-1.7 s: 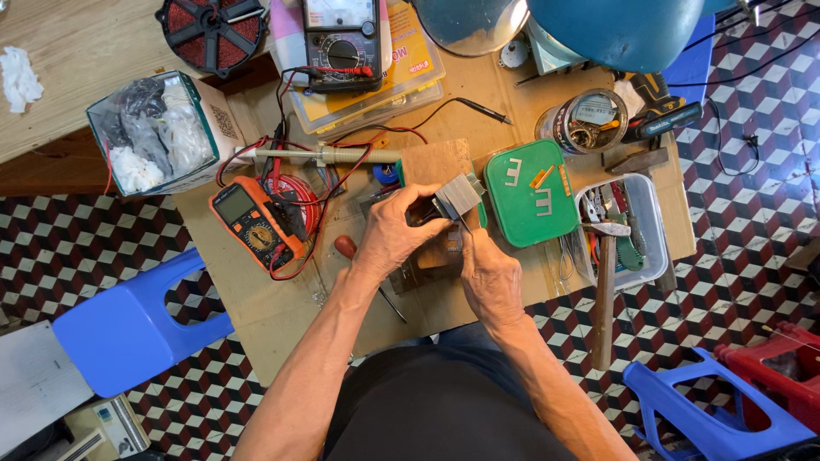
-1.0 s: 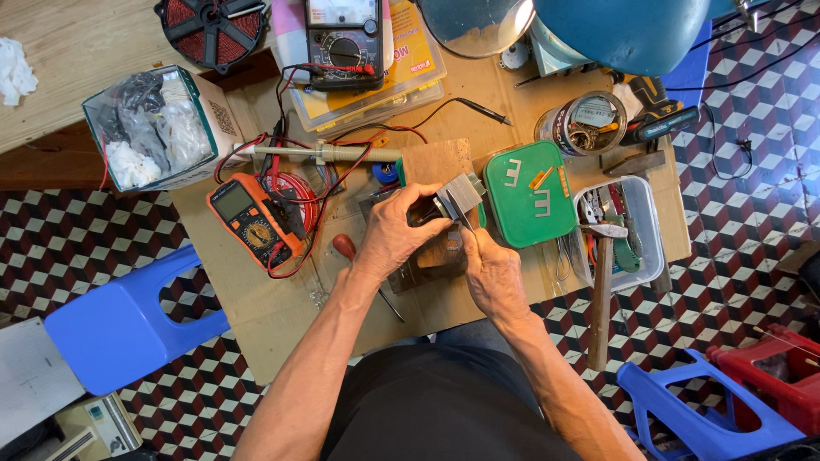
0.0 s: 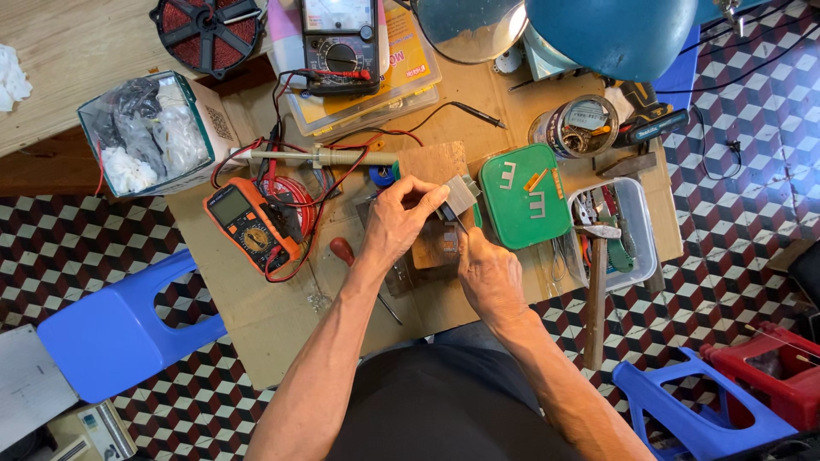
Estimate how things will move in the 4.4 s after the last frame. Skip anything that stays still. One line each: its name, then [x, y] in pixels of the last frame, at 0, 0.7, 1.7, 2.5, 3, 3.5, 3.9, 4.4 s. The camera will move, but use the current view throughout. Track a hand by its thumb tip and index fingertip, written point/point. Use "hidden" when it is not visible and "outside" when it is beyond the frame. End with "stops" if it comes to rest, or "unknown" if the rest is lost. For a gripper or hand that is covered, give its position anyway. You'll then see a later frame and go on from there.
left hand: [444, 191]/[437, 193] [438, 189]/[432, 194] [440, 212]/[415, 192] [441, 232]/[425, 188] [450, 222]/[430, 189] stops
right hand: [459, 235]/[471, 247] [458, 234]/[470, 247] [460, 234]/[468, 243] [462, 231]/[474, 246] [460, 232]/[461, 219] [466, 229]/[470, 229] [469, 225]/[476, 233] [464, 231]/[466, 231]

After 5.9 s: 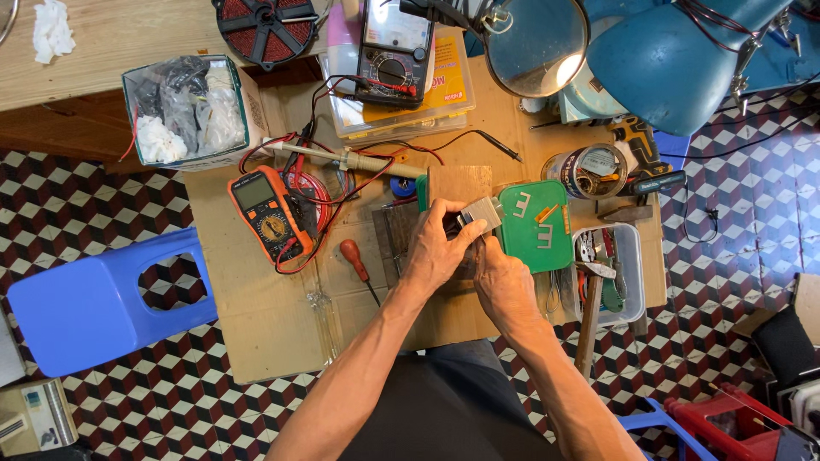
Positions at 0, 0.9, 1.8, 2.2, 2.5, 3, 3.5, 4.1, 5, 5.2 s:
left hand: [481, 225]/[461, 211] [460, 234]/[456, 213] [471, 240]/[456, 214] stops
right hand: [482, 247]/[486, 253] [481, 243]/[496, 259] [481, 245]/[494, 259] [481, 250]/[485, 245] [483, 251]/[485, 242] [485, 251]/[486, 242] [485, 253]/[493, 249] [483, 243]/[489, 246] [483, 247]/[481, 217] [484, 248]/[483, 214]

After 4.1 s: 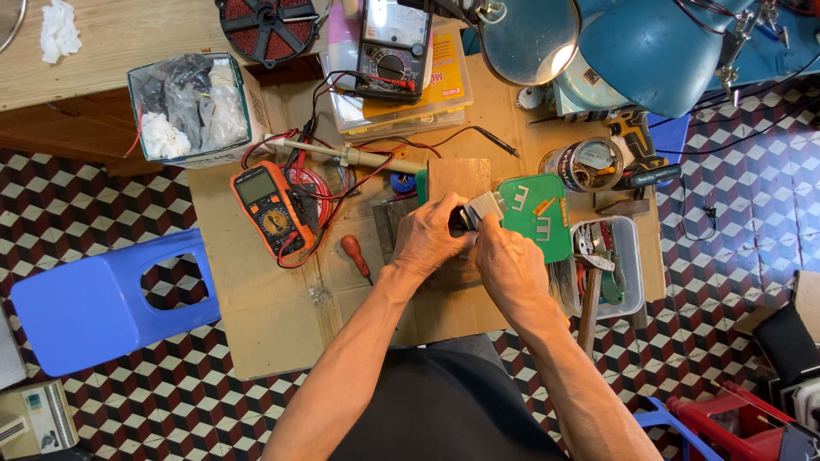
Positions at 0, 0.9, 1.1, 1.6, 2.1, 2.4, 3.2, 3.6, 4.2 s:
left hand: [474, 234]/[464, 202] [475, 232]/[465, 204] [475, 233]/[465, 203] [474, 232]/[462, 202] [470, 228]/[456, 204] [471, 229]/[455, 205] [450, 270]/[443, 249] [468, 288]/[472, 253] [457, 274]/[455, 258]
right hand: [483, 235]/[490, 238] [484, 239]/[482, 210] [484, 240]/[483, 206] [490, 234]/[492, 226] [486, 233]/[493, 233] [483, 225]/[489, 233] [476, 219]/[479, 232] [475, 224]/[478, 232] [479, 225]/[487, 247]

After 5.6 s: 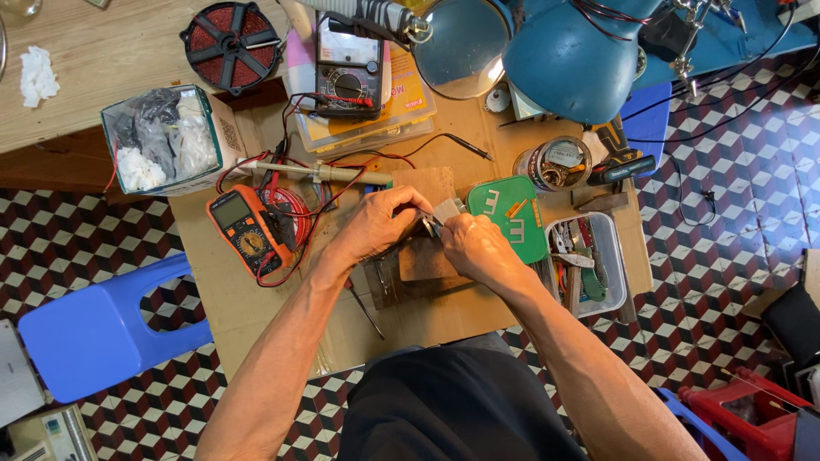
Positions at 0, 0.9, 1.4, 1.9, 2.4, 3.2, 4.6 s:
E-shaped metal lamination: [429, 219] [432, 202] [430, 206] [429, 206] [430, 207] [422, 219] hidden
left hand: [411, 212]/[424, 206] [418, 200]/[421, 192] [420, 204]/[422, 196] [417, 203]/[423, 195] [421, 204]/[427, 194] [414, 207]/[417, 201] [413, 200]/[418, 176]

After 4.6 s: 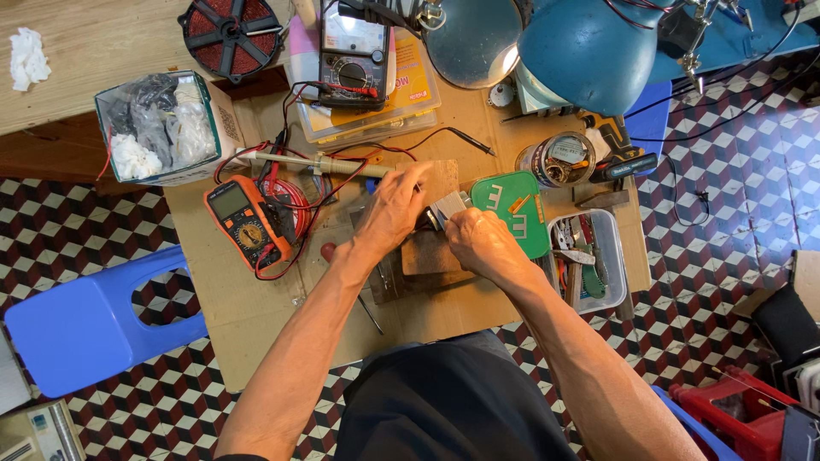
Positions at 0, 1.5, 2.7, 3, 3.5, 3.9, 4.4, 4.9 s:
left hand: [419, 192]/[425, 167] [419, 185]/[413, 152] [434, 193]/[426, 165] [436, 193]/[430, 166] [435, 192]/[432, 167] [438, 194]/[435, 166] [439, 194]/[437, 169] [444, 197]/[440, 166]

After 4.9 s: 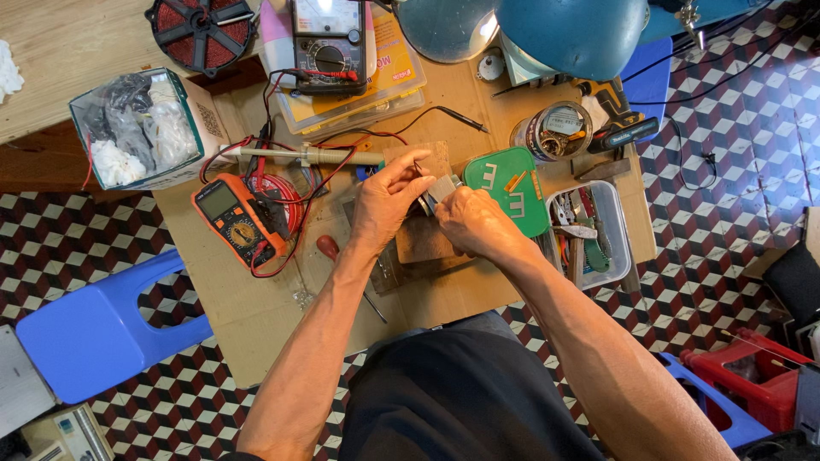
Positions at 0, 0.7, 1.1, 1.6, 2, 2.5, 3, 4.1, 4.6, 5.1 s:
E-shaped metal lamination: [420, 170] [405, 184] [396, 190] [418, 237] [447, 231] [478, 193] [453, 198] [435, 196] [435, 196] hidden
left hand: [430, 184]/[424, 151] [418, 183]/[405, 159] [379, 190]/[387, 177] [399, 242]/[408, 231] [456, 260]/[440, 254] [438, 258]/[449, 253] [445, 230]/[459, 228] [451, 221]/[469, 229] stops
right hand: [438, 201]/[446, 226] [434, 205]/[447, 234] [435, 205]/[446, 232] [437, 214]/[450, 236] [462, 242]/[454, 235] [485, 193]/[481, 199] [455, 192]/[458, 197] [437, 191]/[453, 195] stops

